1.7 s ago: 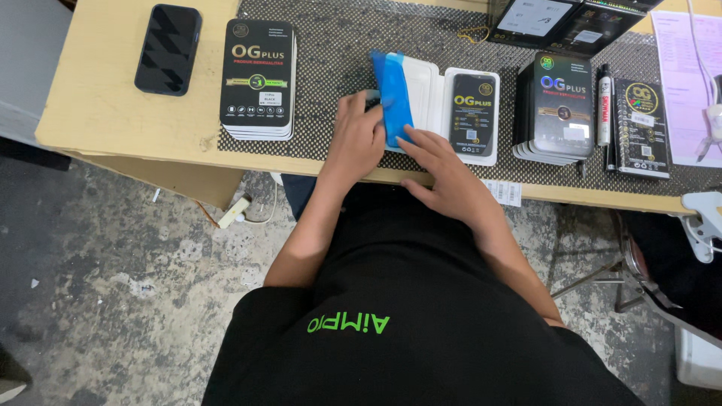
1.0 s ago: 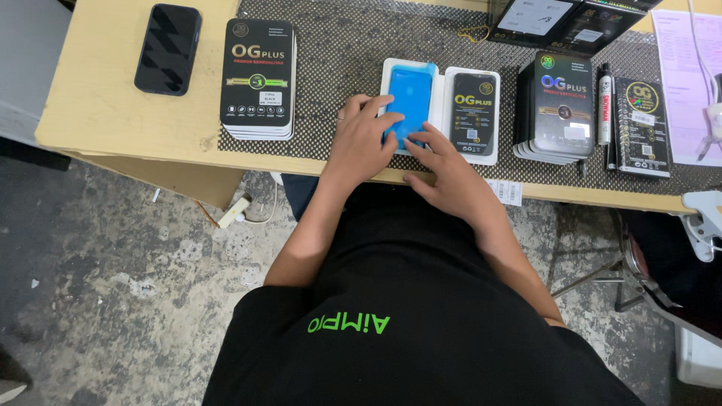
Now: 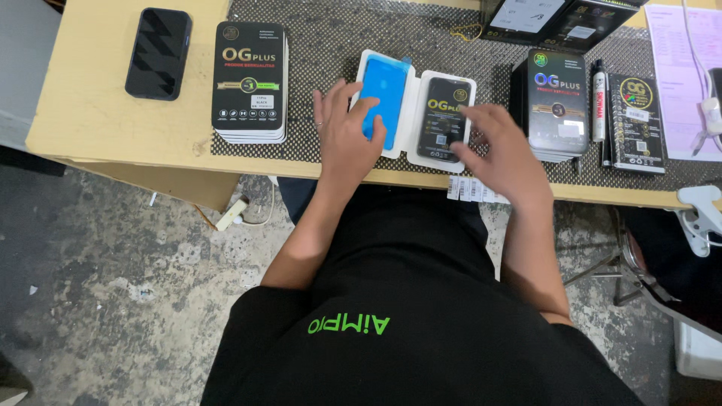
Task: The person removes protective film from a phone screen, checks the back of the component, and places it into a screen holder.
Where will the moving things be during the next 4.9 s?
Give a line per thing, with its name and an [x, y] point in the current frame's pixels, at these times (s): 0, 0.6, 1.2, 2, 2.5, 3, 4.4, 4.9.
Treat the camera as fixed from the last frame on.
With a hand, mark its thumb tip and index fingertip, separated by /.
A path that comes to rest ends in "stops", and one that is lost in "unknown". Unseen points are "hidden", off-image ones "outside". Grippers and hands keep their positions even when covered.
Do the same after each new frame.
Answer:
black phone screen with OG Plus film: [443, 120] [441, 112] [445, 106] [472, 84] [456, 81] [440, 98] [458, 116] [470, 102]
left hand: [375, 114]/[376, 103] [437, 160]/[443, 129] [436, 159]/[432, 103] [439, 140]/[445, 129] [438, 137]/[442, 126] [432, 131]/[438, 119] [449, 171]/[446, 133] [423, 136]/[419, 115]
right hand: [456, 144]/[459, 110] [458, 71]/[457, 80] [468, 53]/[468, 57] [495, 56]/[490, 53] [494, 56]/[474, 42] [458, 121]/[463, 99] [521, 72]/[521, 72] [524, 122]/[526, 118]

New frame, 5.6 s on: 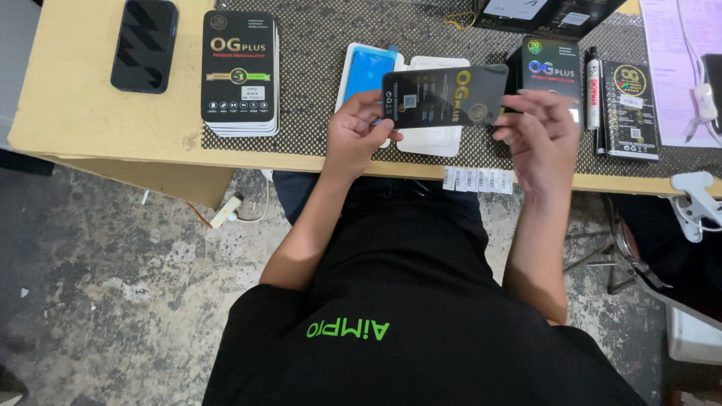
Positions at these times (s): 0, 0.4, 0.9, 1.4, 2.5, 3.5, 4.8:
black phone screen with OG Plus film: [444, 97] [441, 97] [440, 95] [435, 92] [429, 92] [434, 95] [434, 120]
right hand: [521, 116]/[527, 96] [500, 112]/[501, 101] [497, 102]/[500, 100] [481, 133]/[487, 134] [476, 147]/[481, 144] [486, 134]/[493, 132] [487, 133]/[491, 128]

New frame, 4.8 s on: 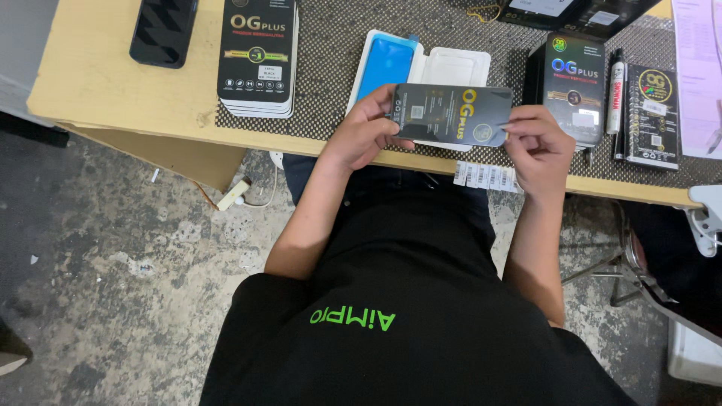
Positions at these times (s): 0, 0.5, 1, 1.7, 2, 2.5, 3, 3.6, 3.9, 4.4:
black phone screen with OG Plus film: [451, 115] [450, 123] [451, 128] [457, 138] [458, 136] [452, 128] [445, 96] [446, 103] [455, 85] [463, 92]
left hand: [399, 126]/[411, 91] [395, 106]/[410, 103] [401, 106]/[416, 106] [411, 116]/[424, 111] [413, 117]/[425, 125] [408, 114]/[423, 112] [414, 130]/[404, 118] [418, 138]/[409, 121] [422, 130]/[412, 115] [440, 147]/[428, 138]
right hand: [504, 132]/[508, 127] [503, 138]/[504, 136] [512, 127]/[513, 125] [533, 121]/[531, 118] [531, 134]/[531, 135] [554, 121]/[553, 128] [431, 180]/[437, 114] [469, 152]/[493, 87] [468, 154]/[466, 114] [455, 136]/[456, 136]

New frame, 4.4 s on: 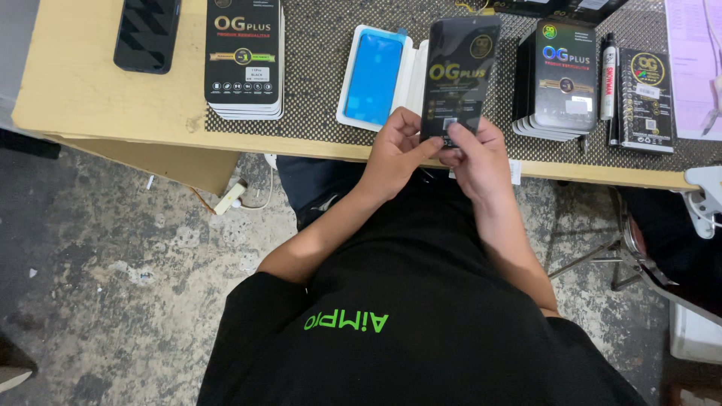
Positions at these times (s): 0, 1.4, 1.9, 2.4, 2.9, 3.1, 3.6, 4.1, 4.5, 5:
black phone screen with OG Plus film: [458, 81] [485, 119] [486, 126] [478, 128] [470, 134] [469, 136] [488, 133] [497, 149] [484, 104] [434, 73]
left hand: [436, 139]/[424, 129] [455, 169]/[444, 157] [458, 154]/[453, 112] [468, 85]/[473, 103] [477, 100]/[494, 82] [472, 78]/[490, 85] [478, 154]/[490, 139] [484, 167]/[484, 164] [471, 128]/[481, 109] [444, 90]/[438, 56]
right hand: [451, 127]/[452, 126] [505, 109]/[497, 95] [494, 128]/[504, 99] [487, 132]/[491, 99] [479, 138]/[482, 105] [480, 139]/[483, 106] [502, 123]/[512, 99] [561, 106]/[515, 93] [510, 100]/[494, 81] [443, 124]/[437, 117]

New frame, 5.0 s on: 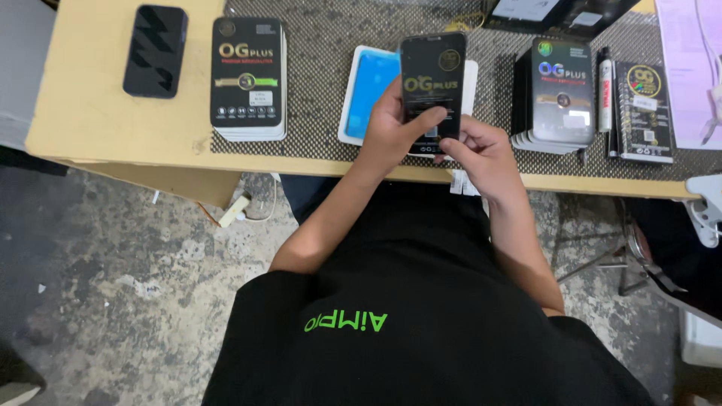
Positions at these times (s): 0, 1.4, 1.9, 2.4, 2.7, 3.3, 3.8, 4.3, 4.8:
black phone screen with OG Plus film: [431, 94] [427, 103] [436, 99] [518, 60] [518, 64] [461, 59] [456, 85] [469, 128] [471, 137]
left hand: [441, 110]/[435, 78] [408, 85]/[424, 62] [401, 59]/[424, 38] [468, 125]/[471, 97] [455, 113]/[469, 111] [449, 113]/[457, 70] [430, 111]/[441, 86] [448, 127]/[444, 150] [451, 130]/[433, 162]
right hand: [441, 142]/[435, 135] [434, 150]/[427, 141] [444, 149]/[435, 142] [495, 120]/[495, 105] [493, 123]/[495, 106] [437, 136]/[451, 97] [474, 125]/[481, 94] [475, 136]/[498, 88] [474, 146]/[497, 95]

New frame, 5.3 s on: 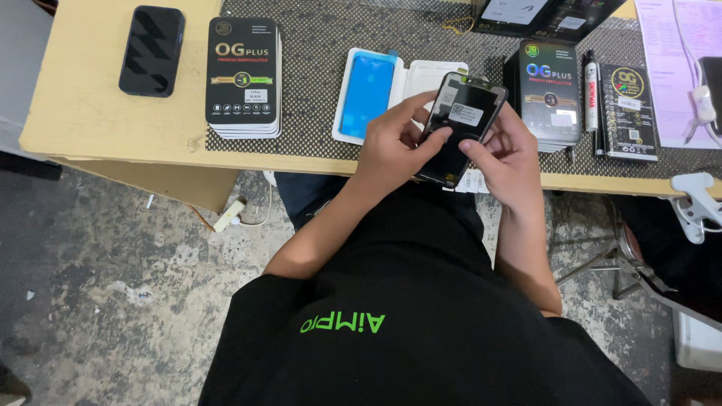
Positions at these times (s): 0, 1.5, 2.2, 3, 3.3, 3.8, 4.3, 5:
black phone screen with OG Plus film: [457, 131] [469, 131] [468, 137] [461, 138] [469, 135] [474, 87] [470, 78] [459, 92]
left hand: [446, 129]/[436, 92] [425, 118]/[440, 110] [441, 133]/[445, 114] [442, 128]/[441, 118] [444, 130]/[445, 116] [457, 152]/[461, 114] [450, 142]/[452, 100] [432, 120]/[451, 112]
right hand: [462, 140]/[484, 91] [473, 138]/[495, 86] [470, 146]/[494, 91] [466, 150]/[488, 97] [468, 141]/[486, 96] [460, 156]/[467, 113] [453, 138]/[463, 106] [456, 138]/[451, 112]

